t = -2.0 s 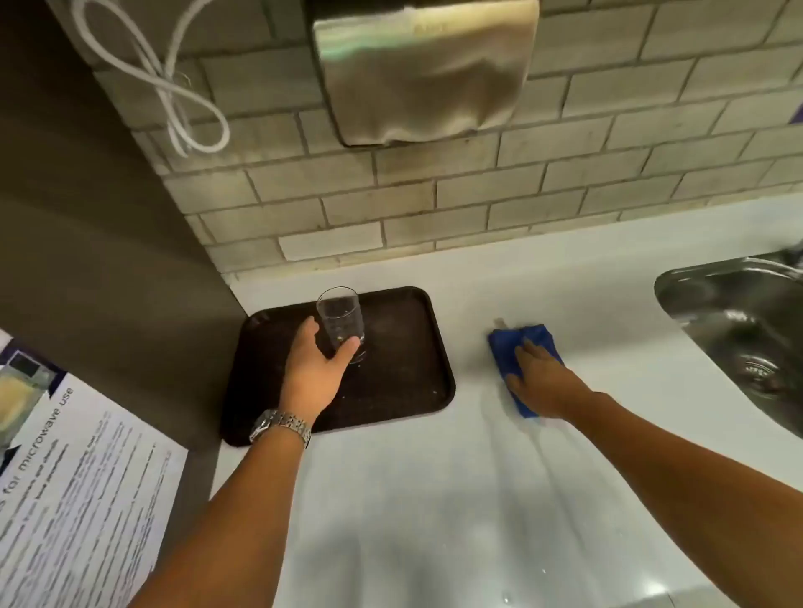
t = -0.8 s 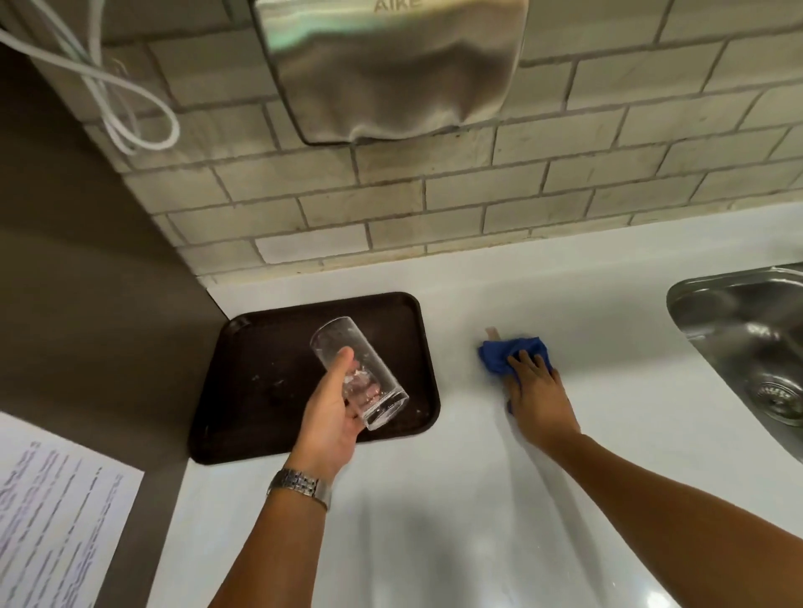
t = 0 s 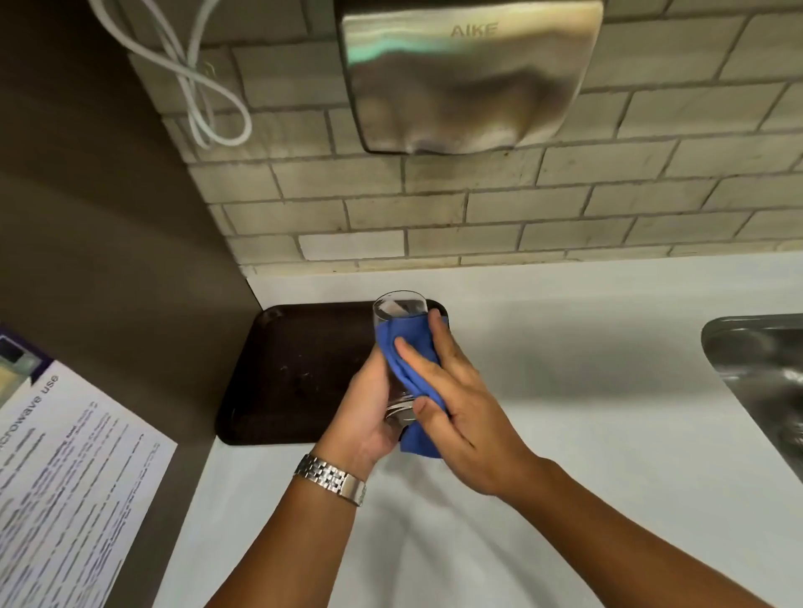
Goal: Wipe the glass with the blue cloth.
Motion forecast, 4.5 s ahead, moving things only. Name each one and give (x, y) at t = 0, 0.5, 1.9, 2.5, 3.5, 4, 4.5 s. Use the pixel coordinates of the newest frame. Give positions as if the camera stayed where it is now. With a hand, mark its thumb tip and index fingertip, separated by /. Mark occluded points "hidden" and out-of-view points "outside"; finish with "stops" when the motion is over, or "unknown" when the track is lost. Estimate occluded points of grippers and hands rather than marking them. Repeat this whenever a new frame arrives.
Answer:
clear drinking glass: (401, 356) (390, 356) (429, 383) (398, 356) (401, 359) (410, 365) (406, 372)
blue cloth: (414, 370) (416, 375) (443, 334) (416, 379) (427, 371) (445, 392) (421, 377)
left hand: (391, 339)/(423, 342) (392, 344)/(423, 352) (436, 347)/(433, 335) (384, 342)/(414, 344) (407, 332)/(406, 331) (400, 342)/(414, 348) (395, 332)/(434, 346)
right hand: (419, 393)/(405, 337) (416, 397)/(405, 343) (459, 377)/(434, 329) (437, 418)/(413, 357) (430, 364)/(428, 321) (443, 373)/(439, 332) (429, 400)/(417, 352)

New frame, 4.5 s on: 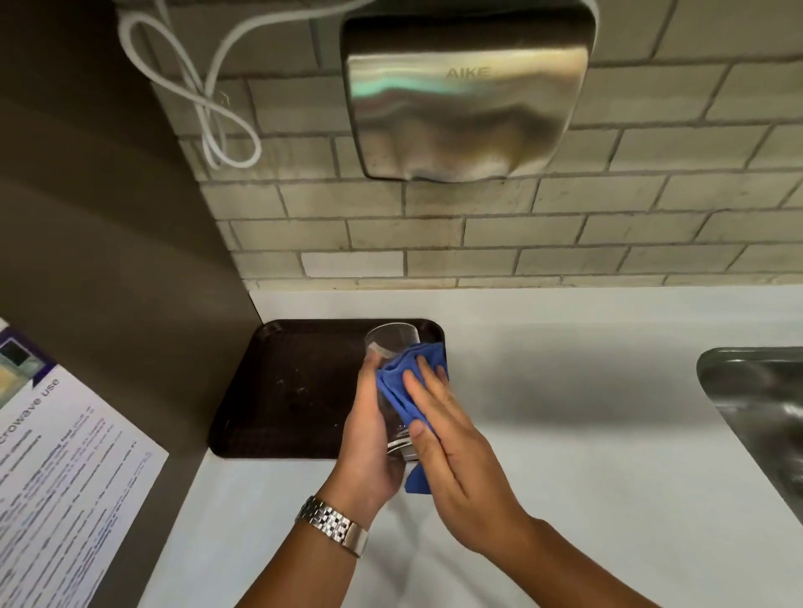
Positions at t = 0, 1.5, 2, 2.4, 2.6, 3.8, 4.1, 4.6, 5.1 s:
clear drinking glass: (397, 390) (405, 396) (388, 384) (393, 377) (397, 378) (374, 388) (380, 396) (390, 408) (403, 407)
blue cloth: (409, 395) (428, 383) (423, 400) (424, 454) (425, 460) (409, 408) (414, 412) (406, 405) (401, 369)
left hand: (387, 350)/(426, 365) (425, 374)/(419, 374) (401, 358)/(398, 358) (425, 382)/(390, 345) (428, 381)/(393, 338) (377, 361)/(404, 365) (393, 372)/(406, 372) (383, 371)/(418, 370) (395, 372)/(431, 383)
right hand: (416, 418)/(407, 370) (427, 370)/(424, 331) (423, 387)/(416, 350) (430, 398)/(400, 398) (425, 399)/(395, 404) (411, 413)/(404, 370) (420, 387)/(402, 358) (401, 395)/(403, 341) (409, 387)/(391, 341)

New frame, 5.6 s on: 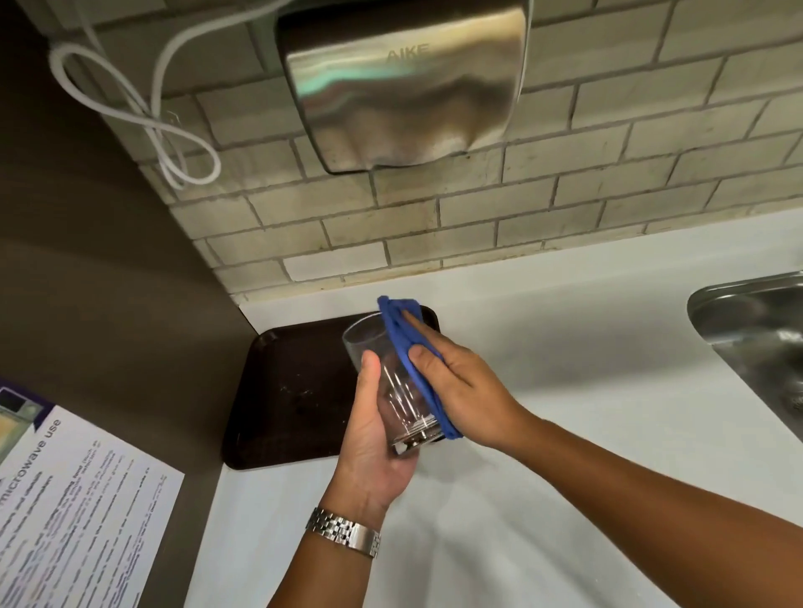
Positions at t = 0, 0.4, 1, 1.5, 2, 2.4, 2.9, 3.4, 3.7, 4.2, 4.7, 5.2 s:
clear drinking glass: (394, 384) (388, 375) (382, 378) (391, 377) (384, 380) (396, 394) (372, 362) (385, 369) (379, 376) (392, 382) (394, 386) (409, 388)
blue cloth: (413, 362) (426, 385) (413, 382) (425, 379) (410, 382) (394, 362) (419, 442) (433, 446) (427, 431) (429, 400) (425, 385) (442, 396)
left hand: (377, 351)/(421, 349) (373, 345)/(401, 350) (365, 349)/(402, 353) (397, 346)/(406, 350) (386, 349)/(405, 353) (389, 360)/(413, 356) (360, 346)/(376, 343) (379, 363)/(368, 335) (371, 371)/(378, 363) (396, 355)/(393, 364) (394, 345)/(404, 362) (376, 356)/(415, 360)
right hand: (416, 349)/(399, 318) (422, 359)/(410, 331) (411, 359)/(406, 326) (417, 358)/(402, 334) (409, 365)/(405, 324) (397, 375)/(379, 331) (422, 383)/(395, 382) (420, 378)/(395, 395) (426, 375)/(401, 368) (424, 382)/(418, 336) (420, 364)/(413, 323) (426, 354)/(407, 351)

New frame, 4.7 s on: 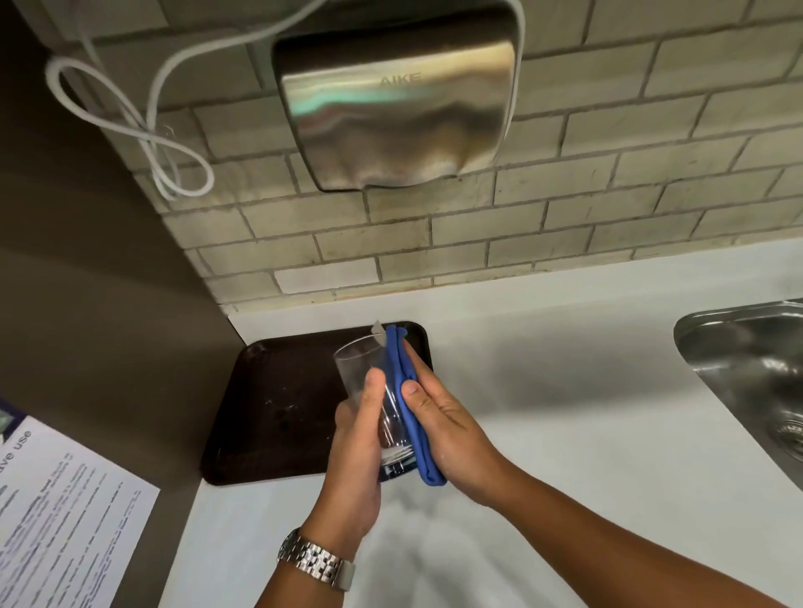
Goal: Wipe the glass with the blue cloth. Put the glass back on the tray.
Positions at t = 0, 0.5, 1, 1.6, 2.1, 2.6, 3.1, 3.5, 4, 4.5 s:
clear drinking glass: (378, 405) (393, 407) (397, 415) (372, 394) (377, 397) (383, 406) (350, 398) (320, 368) (313, 374) (315, 375)
blue cloth: (409, 405) (426, 416) (422, 415) (413, 441) (411, 462) (423, 449) (436, 412) (446, 456) (438, 455) (420, 439)
left hand: (379, 364)/(389, 380) (361, 374)/(400, 379) (389, 381)/(390, 398) (385, 368)/(377, 363) (385, 377)/(377, 370) (391, 381)/(391, 373) (364, 383)/(356, 389) (340, 369)/(314, 364) (341, 383)/(311, 375) (372, 416)/(402, 428)
right hand: (404, 384)/(399, 341) (410, 374)/(393, 369) (419, 379)/(405, 356) (408, 381)/(377, 385) (408, 392)/(380, 405) (423, 389)/(393, 388) (452, 376)/(427, 375) (458, 411)/(425, 416) (457, 406)/(423, 431) (438, 393)/(398, 399)

